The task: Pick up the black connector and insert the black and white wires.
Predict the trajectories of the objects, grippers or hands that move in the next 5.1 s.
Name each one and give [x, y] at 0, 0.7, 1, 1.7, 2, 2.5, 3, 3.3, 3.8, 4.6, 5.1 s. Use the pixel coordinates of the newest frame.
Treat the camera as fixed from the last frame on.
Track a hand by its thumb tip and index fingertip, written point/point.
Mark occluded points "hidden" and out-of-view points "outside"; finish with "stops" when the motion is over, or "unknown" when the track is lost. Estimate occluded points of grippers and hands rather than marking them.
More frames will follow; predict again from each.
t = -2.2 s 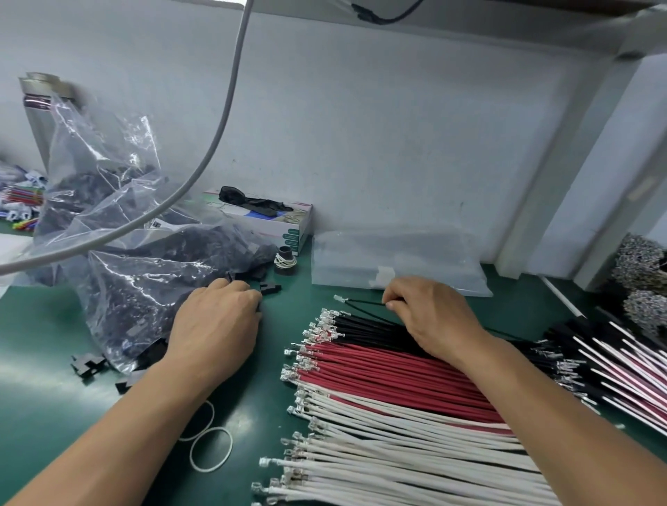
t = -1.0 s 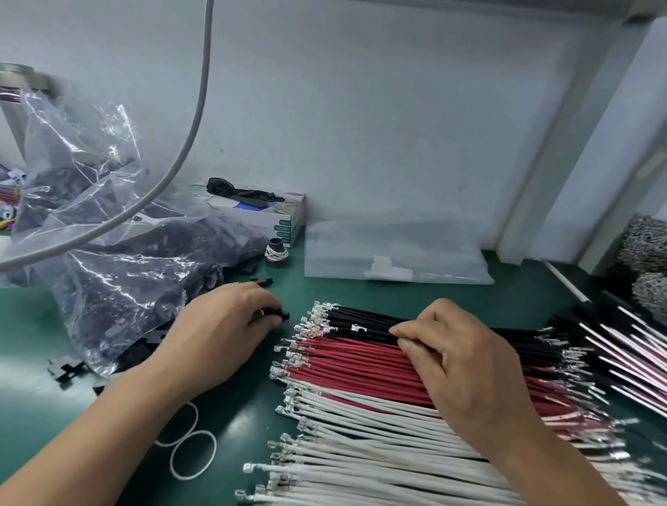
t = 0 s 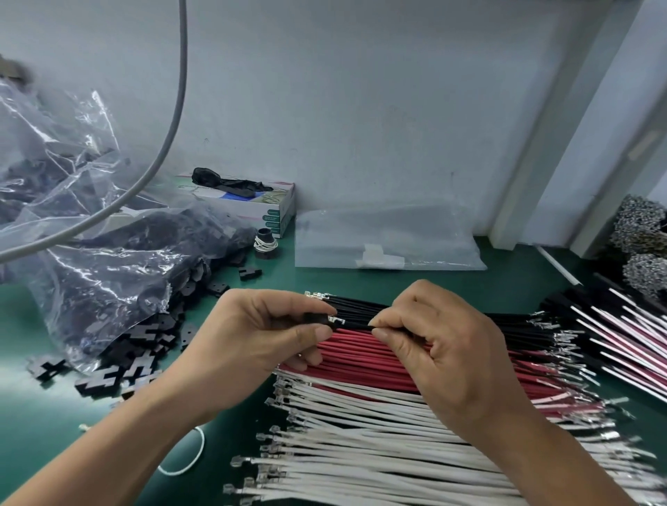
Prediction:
black connector: [316, 319] [323, 331] [320, 332] [290, 289] [296, 290] [301, 304] [302, 307] [300, 308] [298, 326] [320, 323] [308, 313]
black wire: [469, 355] [471, 355] [470, 359] [368, 272] [388, 281] [383, 297] [389, 304] [391, 311] hidden hidden [419, 330]
red wire: hidden hidden hidden hidden hidden [450, 353] [456, 352] [454, 355] [460, 359] [470, 366] [440, 346]
left hand: [327, 336]/[336, 310] [332, 344]/[346, 330] [331, 341]/[343, 328] [292, 297]/[302, 283] [290, 296]/[301, 280] [300, 298]/[318, 295] [302, 302]/[323, 302] [300, 302]/[321, 303] [304, 320]/[320, 324] [331, 338]/[328, 331] [320, 325]/[320, 317]
right hand: [377, 324]/[375, 328] [367, 325]/[367, 330] [364, 323]/[363, 331] [324, 352]/[323, 339] [352, 333]/[344, 340] [365, 319]/[352, 308] [371, 312]/[357, 307] [369, 315]/[362, 311] [359, 324]/[353, 325] [361, 326]/[363, 336] [349, 423]/[353, 413]

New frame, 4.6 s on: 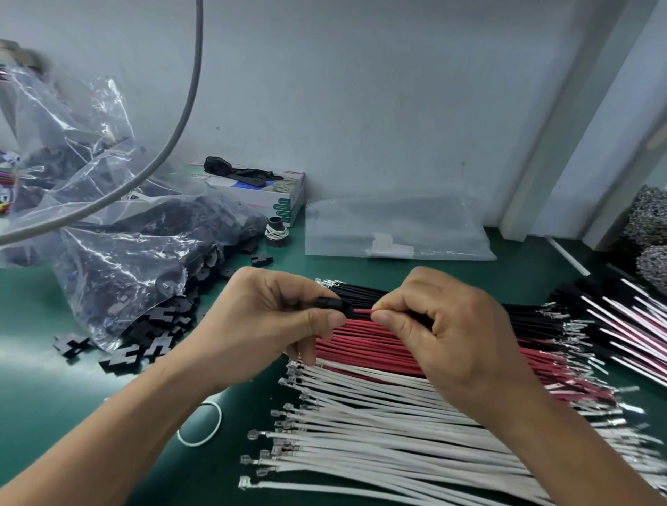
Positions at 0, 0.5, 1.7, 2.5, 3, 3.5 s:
black connector: [332, 307] [320, 297] [331, 304] [331, 316] [334, 317] [310, 280]
black wire: hidden [430, 315] hidden hidden hidden [440, 324]
red wire: [479, 349] [450, 329] [459, 347] [466, 352] [472, 354] [451, 326]
white wire: hidden hidden [507, 350] [488, 371] [490, 352] [462, 332]
left hand: [343, 320]/[339, 314] [332, 308]/[332, 301] [338, 321]/[341, 306] [347, 336]/[344, 325] [350, 332]/[342, 324] [322, 297]/[316, 292]
right hand: [372, 309]/[374, 320] [360, 402]/[364, 393] [405, 307]/[403, 313] [383, 327]/[383, 333] [376, 313]/[385, 323] [410, 298]/[403, 310]

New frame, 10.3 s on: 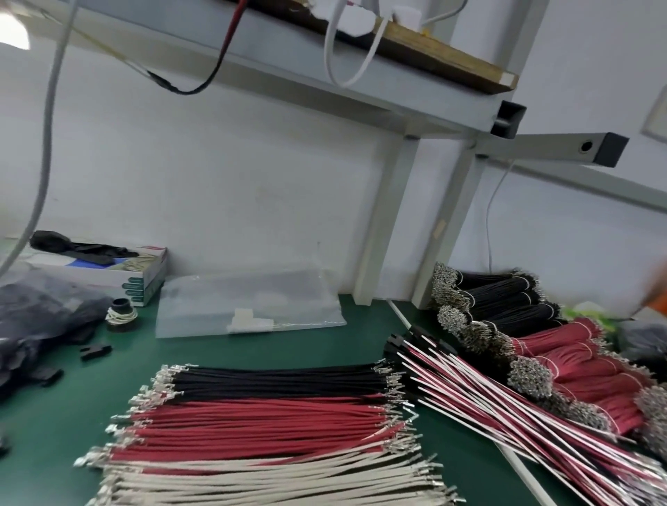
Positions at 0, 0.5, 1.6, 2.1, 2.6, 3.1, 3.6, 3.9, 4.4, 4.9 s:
black connector: hidden hidden hidden [99, 387] [100, 380] [101, 386] [101, 386] [102, 387] [105, 382] [151, 414]
black wire: hidden hidden hidden [294, 372] [305, 340] [304, 358] [312, 345] [305, 357] [304, 353] [311, 416]

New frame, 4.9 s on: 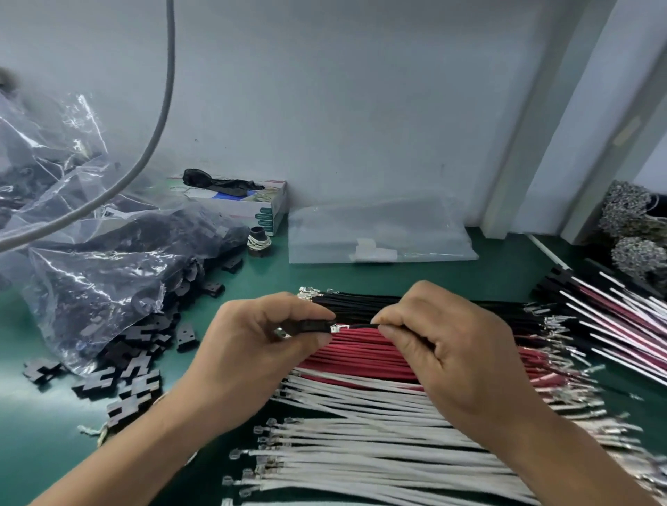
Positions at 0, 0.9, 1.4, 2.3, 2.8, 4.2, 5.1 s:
black connector: [310, 327] [321, 339] [321, 331] [293, 301] [279, 285] [310, 307] [311, 323]
black wire: [485, 349] [480, 363] [470, 358] [398, 297] [374, 285] [404, 311] hidden
red wire: hidden hidden hidden [431, 348] [436, 330] [464, 346] [489, 348]
left hand: [328, 338]/[333, 317] [338, 355]/[347, 339] [333, 350]/[336, 329] [309, 310]/[310, 286] [287, 295]/[291, 270] [303, 302]/[324, 303] [308, 316]/[321, 322]
right hand: [382, 320]/[374, 324] [360, 332]/[358, 339] [360, 323]/[358, 331] [346, 350]/[344, 344] [389, 317]/[365, 303] [393, 316]/[377, 320] [383, 333]/[369, 338]

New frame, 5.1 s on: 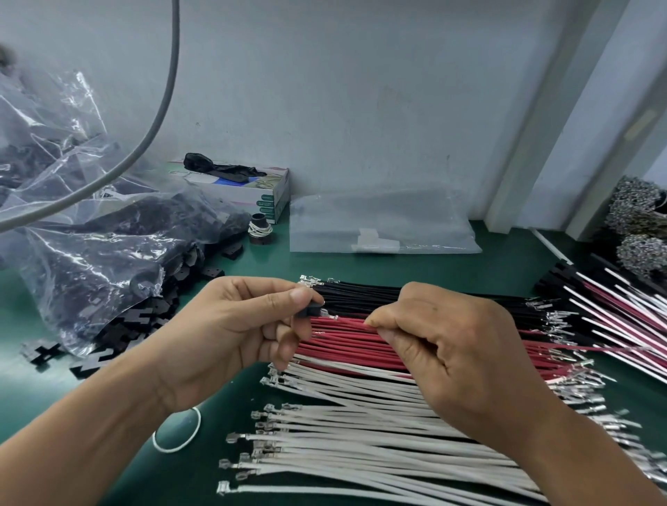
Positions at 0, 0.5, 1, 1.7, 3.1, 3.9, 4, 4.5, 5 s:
black connector: [310, 310] [313, 313] [316, 313] [318, 320] [308, 305] [306, 305] [306, 305] [303, 312] [305, 311]
red wire: [490, 339] [470, 347] [478, 360] [479, 366] [434, 327] [435, 333] [437, 334] [435, 339] [436, 340]
white wire: hidden hidden hidden hidden [423, 395] [477, 337] [479, 335] [467, 338] [463, 347]
left hand: [307, 303]/[320, 310] [311, 305]/[324, 309] [333, 318]/[329, 314] [327, 330]/[328, 329] [317, 317]/[322, 306] [315, 320]/[322, 301] [314, 319]/[321, 302] [312, 325]/[317, 316] [317, 325]/[320, 326]
right hand: [382, 322]/[368, 327] [370, 321]/[356, 328] [371, 317]/[369, 330] [365, 319]/[367, 334] [357, 360]/[355, 362] [388, 325]/[406, 341] [388, 316]/[403, 335] [388, 314]/[389, 329] [371, 319]/[373, 332]

